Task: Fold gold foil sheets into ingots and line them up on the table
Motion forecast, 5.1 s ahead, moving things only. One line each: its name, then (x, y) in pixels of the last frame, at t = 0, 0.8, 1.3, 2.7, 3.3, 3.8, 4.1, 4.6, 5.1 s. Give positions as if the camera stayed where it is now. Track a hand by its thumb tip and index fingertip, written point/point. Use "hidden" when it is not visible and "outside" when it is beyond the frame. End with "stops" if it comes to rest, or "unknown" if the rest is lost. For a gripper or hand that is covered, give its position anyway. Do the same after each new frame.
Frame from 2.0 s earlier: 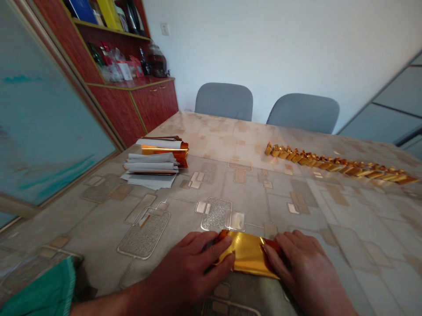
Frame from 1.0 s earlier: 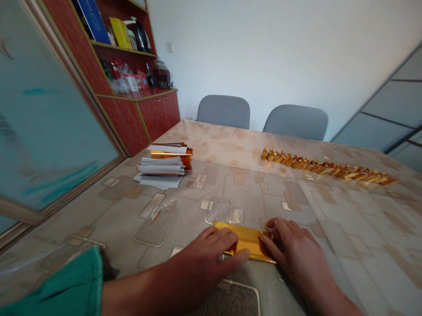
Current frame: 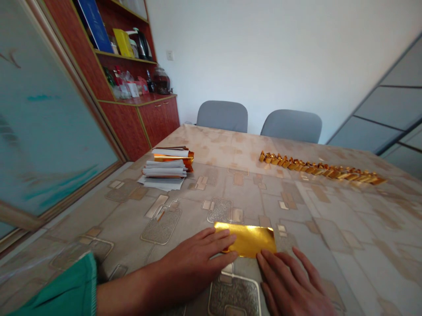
gold foil sheet: (246, 241) (245, 242) (245, 239) (243, 234) (243, 235) (244, 234) stops
left hand: (215, 265)/(239, 258) (216, 268)/(223, 260) (225, 287)/(232, 256) (222, 236)/(220, 239) (224, 231)/(217, 230) (218, 232)/(218, 232) (218, 227)/(217, 230) (228, 258)/(238, 254) (223, 266)/(244, 257)
right hand: (268, 279)/(257, 260) (279, 271)/(264, 266) (247, 273)/(238, 258) (236, 250)/(242, 262) (237, 238)/(240, 253) (238, 238)/(241, 252) (240, 244)/(240, 251) (242, 241)/(240, 251) (247, 251)/(241, 260)

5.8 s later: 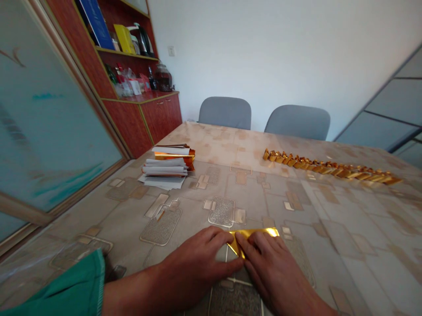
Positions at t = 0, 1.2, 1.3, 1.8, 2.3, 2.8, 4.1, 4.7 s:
gold foil sheet: (249, 236) (249, 228) (248, 228) (249, 233) (246, 234) (249, 221) (228, 252) (229, 251)
left hand: (224, 269)/(248, 265) (236, 238)/(229, 241) (235, 234)/(228, 239) (243, 241)/(236, 241) (236, 232)/(240, 231) (238, 222)/(239, 214) (232, 216)/(243, 208) (222, 275)/(220, 276)
right hand: (245, 259)/(234, 245) (237, 248)/(242, 251) (239, 244)/(241, 248) (247, 240)/(247, 252) (257, 237)/(254, 243) (261, 237)/(256, 238) (232, 262)/(227, 257) (234, 275)/(234, 274)

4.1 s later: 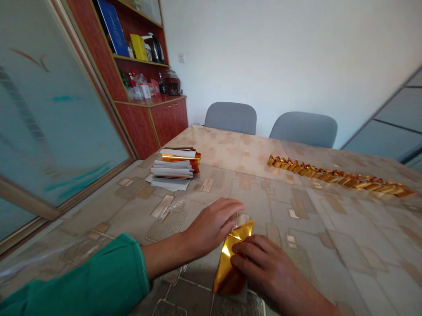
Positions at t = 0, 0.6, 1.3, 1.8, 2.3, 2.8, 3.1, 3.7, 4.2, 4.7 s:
gold foil sheet: (231, 257) (233, 256) (231, 252) (231, 248) (231, 251) (232, 252) stops
left hand: (236, 221)/(247, 213) (224, 280)/(223, 281) (214, 275)/(211, 278) outside/(227, 280) outside/(223, 280) outside/(229, 282) outside/(236, 280) outside/(240, 275) outside/(221, 283) (229, 270)/(224, 277)
right hand: (235, 267)/(231, 262) (237, 281)/(237, 279) (237, 259)/(238, 266) (233, 255)/(236, 262) (234, 256)/(237, 265) (235, 258)/(238, 261) (237, 262)/(239, 264) (241, 263)/(238, 263) (245, 257)/(243, 265) (242, 250)/(232, 245)

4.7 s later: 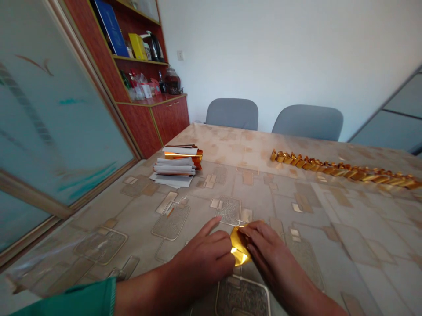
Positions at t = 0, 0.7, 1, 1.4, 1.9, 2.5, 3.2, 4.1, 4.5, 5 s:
gold foil sheet: (239, 246) (238, 245) (237, 248) (236, 248) (241, 249) (255, 245) (254, 250) (253, 247) stops
left hand: (234, 263)/(228, 269) (230, 259)/(236, 261) (219, 264)/(235, 265) (207, 276)/(219, 275) (231, 255)/(238, 243) (248, 244)/(245, 250) (237, 266)/(251, 266) (238, 271)/(256, 265) (240, 276)/(259, 266) (239, 275)/(261, 260)
right hand: (246, 243)/(236, 238) (242, 252)/(233, 234) (246, 253)/(236, 232) (246, 248)/(237, 231) (256, 236)/(251, 239) (265, 248)/(264, 256) (267, 257)/(263, 268) (262, 242)/(265, 247) stops

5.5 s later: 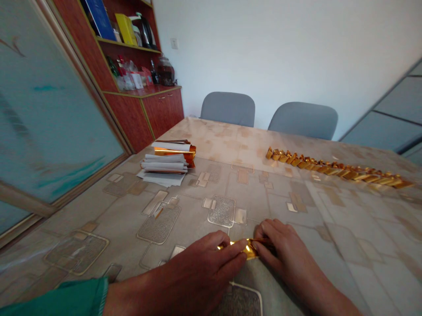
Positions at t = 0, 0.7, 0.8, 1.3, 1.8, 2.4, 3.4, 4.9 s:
gold foil sheet: (247, 248) (249, 248) (249, 247) (250, 248) (249, 249) (249, 250) (246, 249) (251, 232)
left hand: (228, 281)/(248, 268) (226, 278)/(245, 264) (227, 278)/(245, 266) (227, 305)/(253, 262) outside/(245, 272) outside/(252, 270) (242, 253)/(239, 244) (245, 229)/(241, 240)
right hand: (256, 242)/(258, 248) (258, 243)/(256, 243) (255, 246)/(254, 242) (252, 250)/(256, 241) (251, 250)/(256, 241) (260, 246)/(259, 247) (253, 237)/(257, 245) (303, 218)/(286, 233)

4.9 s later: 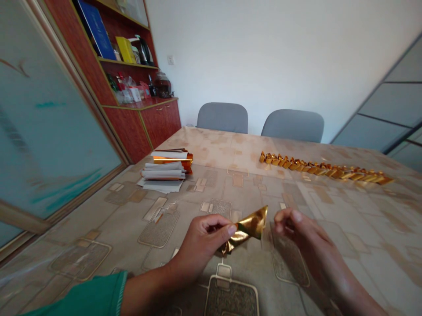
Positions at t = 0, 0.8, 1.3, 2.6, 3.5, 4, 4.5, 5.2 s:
gold foil sheet: (245, 230) (250, 261) (243, 240) (237, 238) (237, 233) stops
left hand: (239, 227)/(236, 238) (253, 259)/(244, 266) (247, 234)/(236, 246) (238, 229)/(238, 237) (247, 240)/(244, 235) (249, 242)/(254, 243) (246, 239)/(252, 240) (245, 236)/(247, 238)
right hand: (289, 213)/(277, 228) (255, 238)/(260, 263) (247, 247)/(249, 261) unknown

